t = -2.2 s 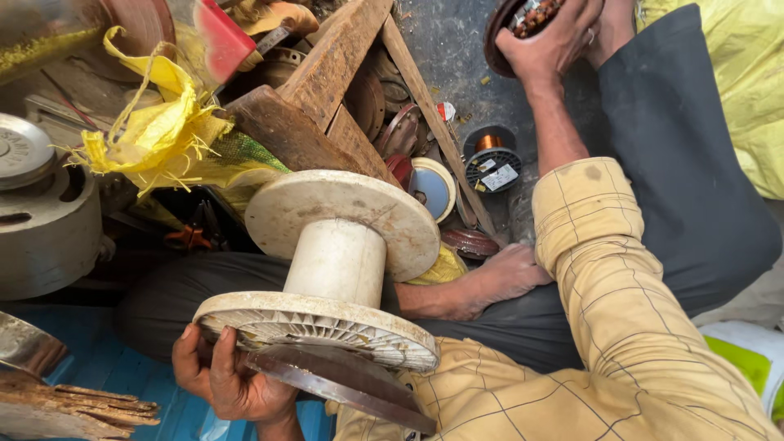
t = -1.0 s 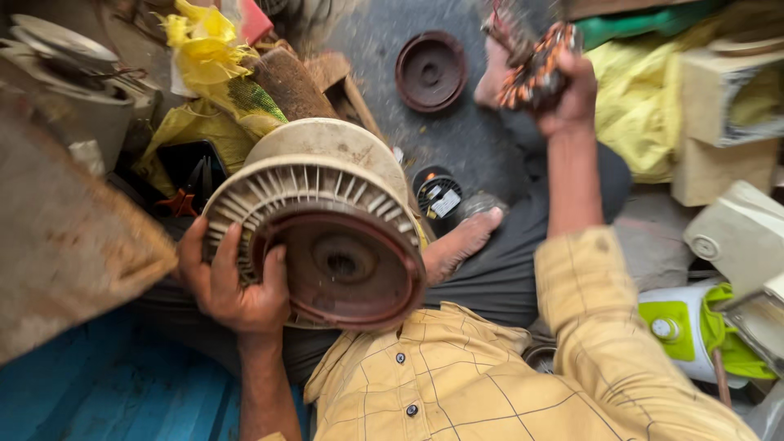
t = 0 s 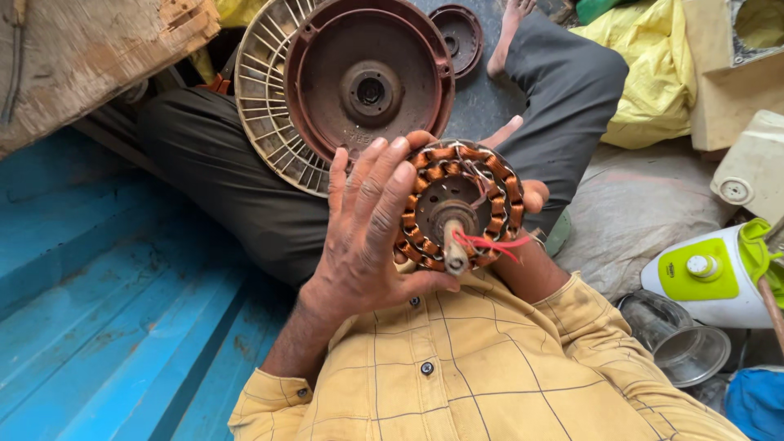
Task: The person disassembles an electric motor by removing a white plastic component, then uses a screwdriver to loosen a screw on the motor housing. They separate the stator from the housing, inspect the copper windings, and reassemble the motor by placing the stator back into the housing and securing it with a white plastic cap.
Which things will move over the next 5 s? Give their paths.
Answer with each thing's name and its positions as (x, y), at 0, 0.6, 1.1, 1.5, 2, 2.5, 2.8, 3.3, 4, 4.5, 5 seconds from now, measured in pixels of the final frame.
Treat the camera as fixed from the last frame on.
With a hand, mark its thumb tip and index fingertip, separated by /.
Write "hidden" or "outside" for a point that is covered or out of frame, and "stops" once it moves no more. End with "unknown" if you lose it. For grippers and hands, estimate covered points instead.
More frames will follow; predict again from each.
copper-wound stator with shaft: (458, 206) (486, 216) (477, 199) (476, 188) (470, 190) (460, 186) (455, 185) (453, 184) (446, 194) (436, 187) (287, 91)
left hand: (461, 291)/(408, 169) (493, 292)/(446, 194) (476, 283)/(413, 149) (420, 214)/(376, 136) (454, 221)/(400, 142) (440, 213)/(391, 142) (421, 206)/(379, 139) (426, 207)/(370, 128) (368, 193)/(379, 175) (391, 180)/(385, 180) (101, 76)/(175, 101)
right hand: (538, 202)/(424, 139) (561, 198)/(462, 143) (562, 187)/(463, 139) (551, 192)/(468, 126) (520, 218)/(458, 123) (504, 209)/(454, 116) (484, 220)/(460, 116) (476, 229)/(460, 113) (471, 239)/(451, 115) (523, 168)/(433, 101) (490, 103)/(485, 83)

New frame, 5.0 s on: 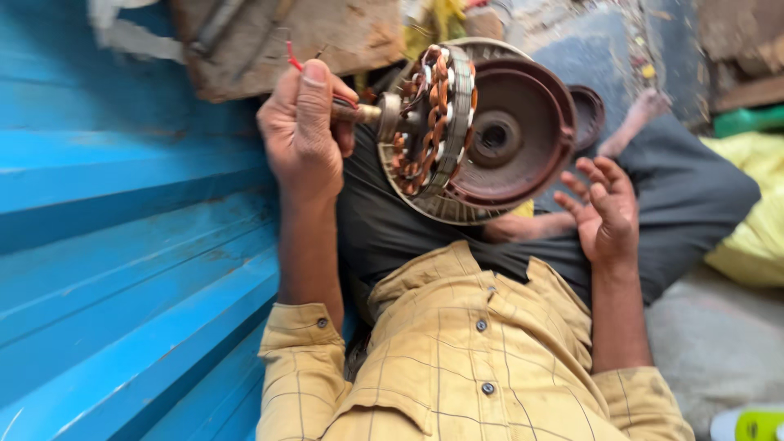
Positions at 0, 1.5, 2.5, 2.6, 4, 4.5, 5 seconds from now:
white plastic spool: (456, 184) (483, 120) (446, 122) (445, 123) (437, 134) stops
maroon motor cover with raised rim: (505, 132) (505, 132) (496, 130) (496, 130) (542, 126) stops
copper-wound stator with shaft: (429, 120) (688, 227) (684, 242) (686, 240) (681, 245) (655, 246) (670, 228)
left hand: (311, 72)/(345, 102) (477, 124)/(449, 86) (454, 155)/(425, 113) (453, 155)/(425, 114) (626, 299)/(634, 236) (645, 285)/(657, 195) (686, 269)/(710, 235)
right hand: (596, 186)/(596, 166) (769, 263)/(697, 169) (766, 265)/(683, 179) (765, 261)/(682, 179) (762, 263)/(667, 188) (747, 257)/(643, 192) (733, 256)/(624, 192)

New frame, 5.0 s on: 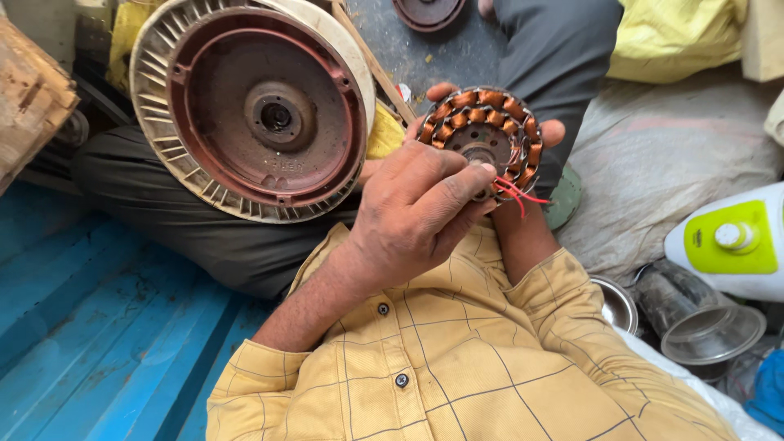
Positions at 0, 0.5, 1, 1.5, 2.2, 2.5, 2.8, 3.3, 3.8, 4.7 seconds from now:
white plastic spool: (239, 116) (239, 116) (239, 116) (239, 116) (239, 116) (239, 116) (239, 116) (239, 116) (239, 116) (269, 106)
maroon motor cover with raised rim: (267, 108) (280, 100) (285, 100) outside (431, 2) outside outside outside stops
copper-wound stator with shaft: (480, 145) (491, 121) (552, 116) (619, 52) outside outside outside outside (617, 36) (519, 104)
left hand: (491, 206)/(488, 167) (226, 165)/(179, 135) (226, 159)/(221, 133) outside outside outside outside (461, 22)/(425, 12) outside (180, 120)/(152, 103)
right hand: (568, 131)/(443, 103) (580, 100)/(452, 55) (624, 81)/(544, 37) (721, 61)/outside outside outside outside outside (765, 7)/outside (621, 83)/(497, 29)

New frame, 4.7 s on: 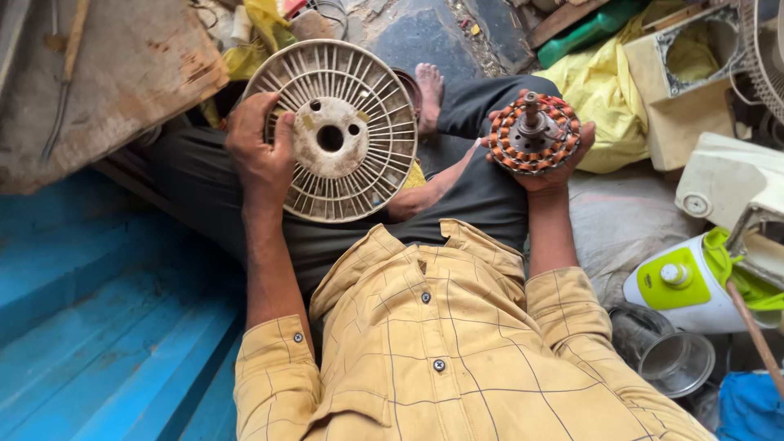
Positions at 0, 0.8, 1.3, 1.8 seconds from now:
white plastic spool: (331, 132) (317, 124) stops
copper-wound stator with shaft: (534, 134) (491, 149) (453, 145) (400, 137)
left hand: (289, 114)/(275, 97) (481, 177)/(433, 89) (447, 160)/(396, 92) (360, 147)/(356, 138)
right hand: (603, 118)/(519, 87) (559, 149)/(478, 88) (494, 148)/(434, 86) (487, 124)/(413, 74)

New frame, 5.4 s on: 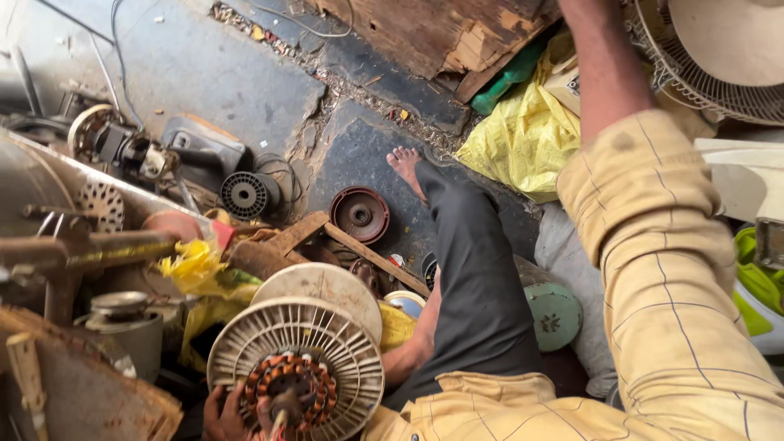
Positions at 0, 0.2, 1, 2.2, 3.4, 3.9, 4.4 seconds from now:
white plastic spool: (298, 349) (298, 368) (280, 435) (299, 389) (285, 411) outside outside
copper-wound stator with shaft: (290, 393) (287, 397) outside (298, 408) (282, 440) outside outside
left hand: (264, 377)/(239, 373) (267, 385)/(239, 381) outside (237, 440)/(228, 419) (246, 424)/(212, 419) (261, 409)/(217, 413) (266, 409)/(217, 419)

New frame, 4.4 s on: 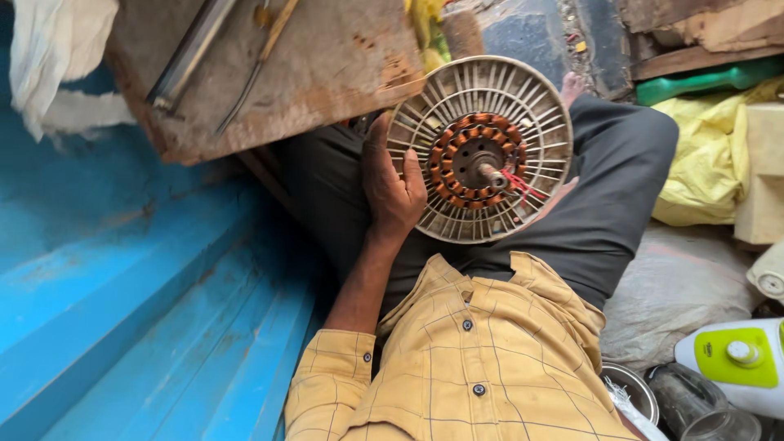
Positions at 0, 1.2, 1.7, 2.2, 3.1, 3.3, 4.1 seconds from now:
small white thread bundle: hidden hidden hidden hidden (475, 189) (486, 208) (508, 212)
right hand: (537, 113)/(544, 107) (440, 226)/(432, 211) (446, 219)/(438, 195) (554, 185)/(561, 163) (504, 241)/(512, 201) (493, 243)/(502, 197) (518, 222)/(515, 215)

